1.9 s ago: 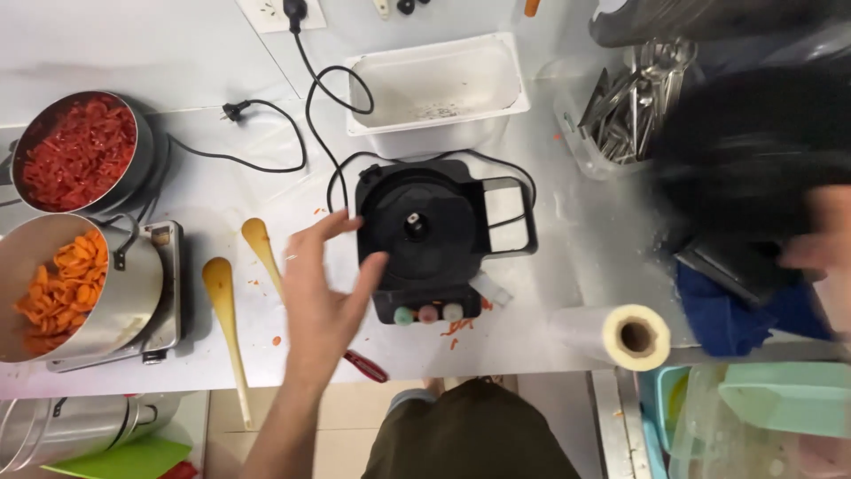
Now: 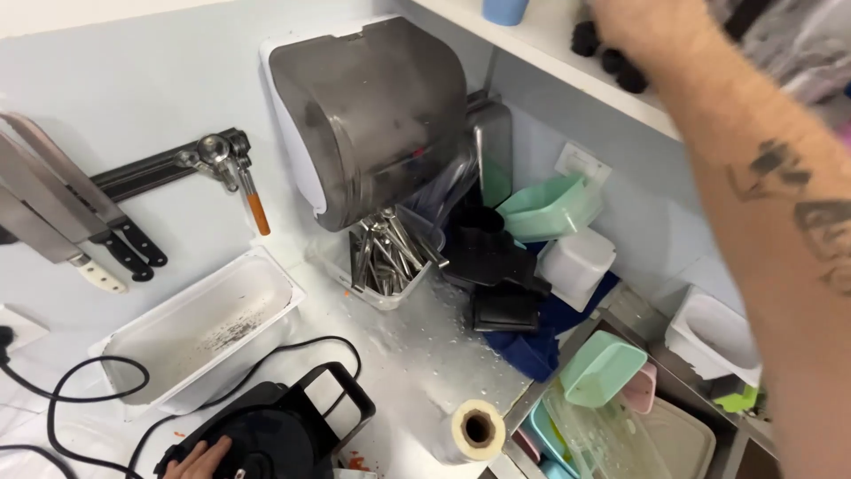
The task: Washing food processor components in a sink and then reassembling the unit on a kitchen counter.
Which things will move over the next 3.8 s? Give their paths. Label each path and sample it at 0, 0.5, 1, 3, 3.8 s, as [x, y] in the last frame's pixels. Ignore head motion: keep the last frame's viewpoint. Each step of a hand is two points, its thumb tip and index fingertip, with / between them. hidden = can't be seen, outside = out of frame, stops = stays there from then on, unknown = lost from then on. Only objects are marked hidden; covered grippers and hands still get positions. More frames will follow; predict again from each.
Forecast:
round metal slicing disc: hidden hidden hidden [360, 269] outside
left hand: [236, 470]/[229, 434] [248, 473]/[246, 436] [251, 473]/[246, 437] outside/[191, 461] outside

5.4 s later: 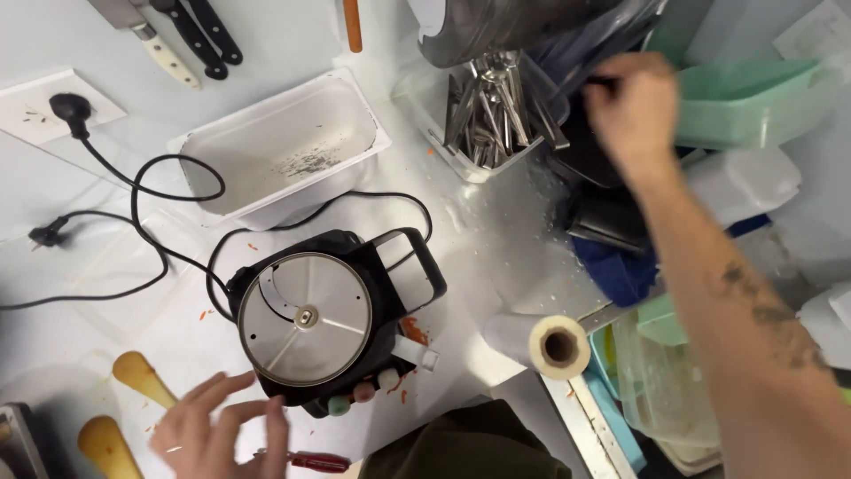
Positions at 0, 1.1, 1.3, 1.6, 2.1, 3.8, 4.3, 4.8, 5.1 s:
black food processor lid with feed chute: [601, 133] [519, 176] [499, 186] [379, 237] [380, 233] [385, 230] [382, 172] stops
left hand: [275, 392]/[271, 409] [276, 403]/[233, 383] [290, 414]/[233, 383] [314, 425]/[219, 385] [294, 431]/[226, 383] [328, 408]/[286, 367] outside/[287, 469] outside outside

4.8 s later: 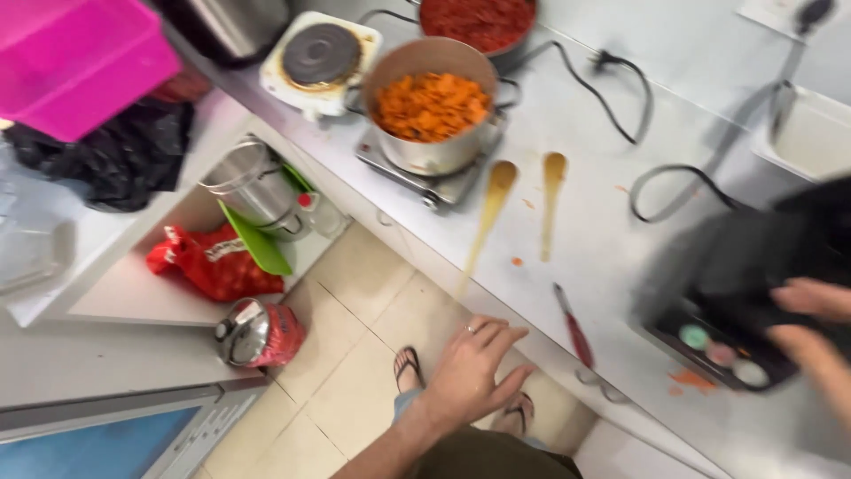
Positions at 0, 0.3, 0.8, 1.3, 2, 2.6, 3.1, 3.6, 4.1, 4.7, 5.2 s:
frying pan of sliced red peppers: [476, 17] [476, 17] [476, 17] [476, 17] [476, 17] [501, 35] [502, 22] [513, 21] [493, 17] stops
white electric hot plate: [319, 60] [319, 60] [319, 60] [319, 60] [319, 60] [319, 60] [319, 60] [319, 60] [319, 60] [322, 60] [333, 21]
black power cord of the white hot plate: [386, 15] [386, 15] [386, 15] [386, 15] [402, 20] [411, 39] outside outside outside stops
left hand: [532, 366]/[524, 331] [388, 325]/[384, 298] [290, 226]/[289, 209] [267, 105]/[265, 93] [390, 33]/[389, 34] [410, 34]/[405, 38] outside outside outside [248, 67]/[278, 86] [259, 14]/[292, 34]
right hand: [784, 329]/[787, 297] [500, 274]/[505, 249] [455, 141]/[461, 123] outside outside outside outside outside outside [359, 9]/[388, 45] outside/[396, 25]

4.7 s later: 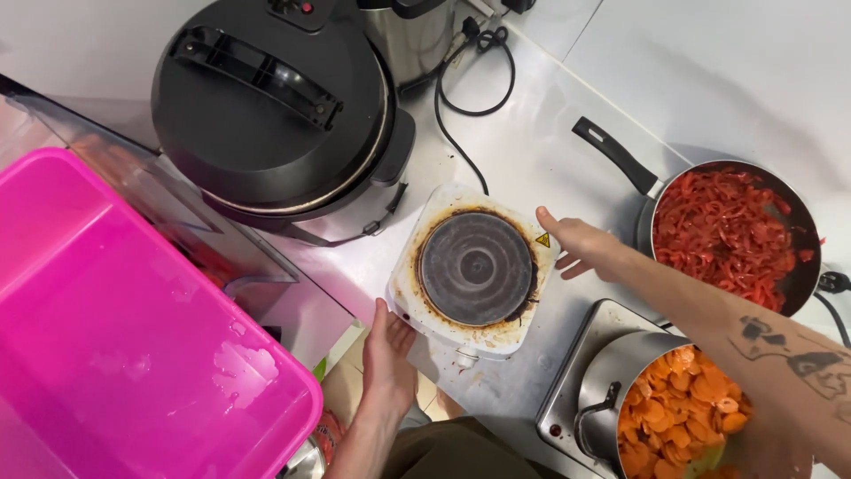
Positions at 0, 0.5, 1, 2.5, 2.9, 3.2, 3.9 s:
white electric hot plate: [476, 271] [491, 212] [483, 190] stops
steel pot of sliced carrots: [685, 412] [685, 412] [685, 412] [685, 412] [667, 418] [571, 366] [534, 340]
stainless steel hot plate: [592, 370] [592, 370] [592, 370] [598, 416] [596, 421] [529, 393] [556, 395]
left hand: [380, 301]/[407, 300] [400, 225]/[432, 231] [422, 271]/[407, 260] [507, 406]/[529, 407] [498, 402]/[518, 402] [431, 362]/[456, 365] [392, 333]/[386, 330]
right hand: [539, 208]/[551, 229] [574, 152]/[557, 194] [676, 181]/[652, 175] [795, 376]/[723, 377] [795, 382]/[699, 385] [720, 352]/[643, 349] [709, 415]/[684, 416]

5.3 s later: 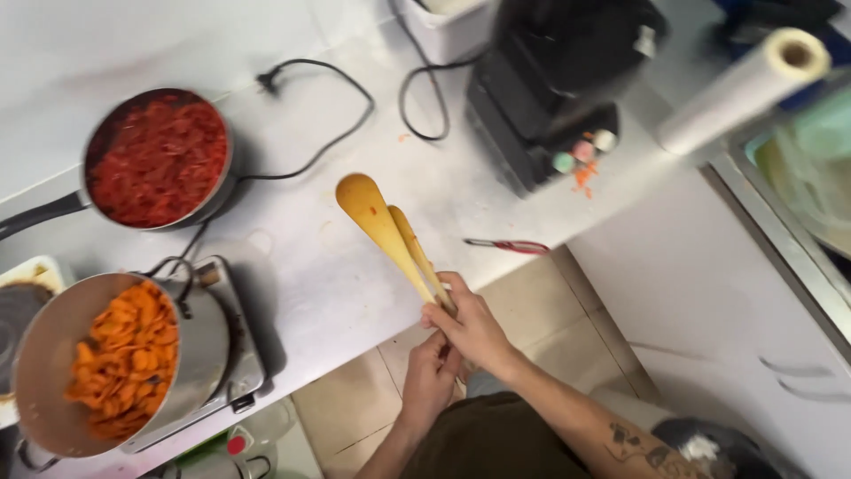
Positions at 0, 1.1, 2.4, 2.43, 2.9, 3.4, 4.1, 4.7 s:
long yellow spoon: [388, 239] outside hidden hidden hidden hidden hidden hidden
short yellow spoon: [418, 253] outside hidden hidden hidden hidden hidden hidden
small red-handled knife: [511, 245] [510, 253] [831, 198] [829, 190] [742, 111] [738, 98] [733, 78] [733, 78]
left hand: [457, 346]/[464, 348] [508, 259]/[509, 250] [722, 262]/[721, 223] [702, 266]/[700, 232] [584, 303]/[576, 312] [488, 307]/[483, 321] [398, 313]/[384, 295] [429, 244]/[432, 227]
right hand: [425, 306]/[427, 285] outside [841, 203]/[832, 230] [835, 198]/[821, 220] [741, 117]/[745, 111] [743, 202]/[738, 201] [597, 192]/[587, 195] [514, 231]/[526, 235]

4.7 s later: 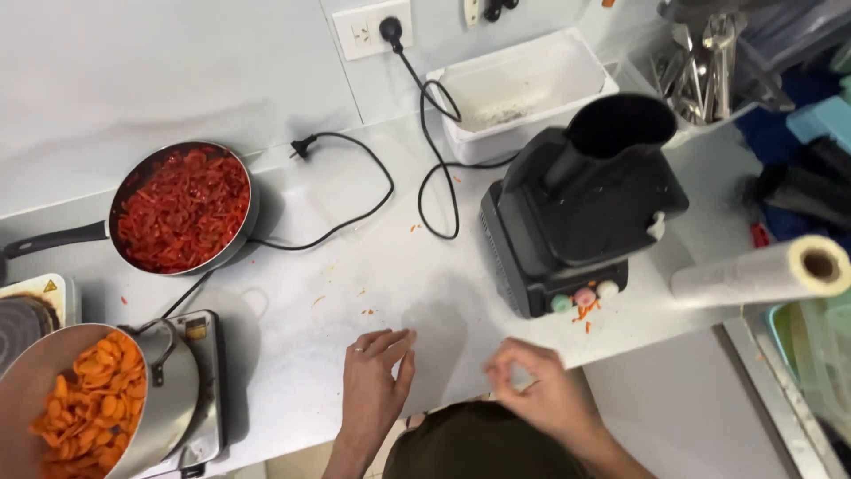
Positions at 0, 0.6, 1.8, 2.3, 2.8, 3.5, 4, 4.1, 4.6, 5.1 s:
roll of plastic wrap: [761, 274] [761, 274] [802, 132] [794, 131] [803, 137] [803, 137] [803, 137] [803, 137] hidden hidden
white cabinet door: [607, 342] [607, 342] [607, 342] [607, 342] [607, 342] [607, 342] [605, 343] [605, 343] [604, 343] [662, 373]
left hand: [408, 353]/[416, 334] [419, 366]/[412, 362] unknown
right hand: [492, 370]/[502, 381] [471, 373]/[480, 361] [798, 132]/outside [791, 116]/outside outside outside [669, 384]/[668, 367] [602, 387]/[597, 357] [546, 396]/[562, 370] [680, 439]/[677, 441]

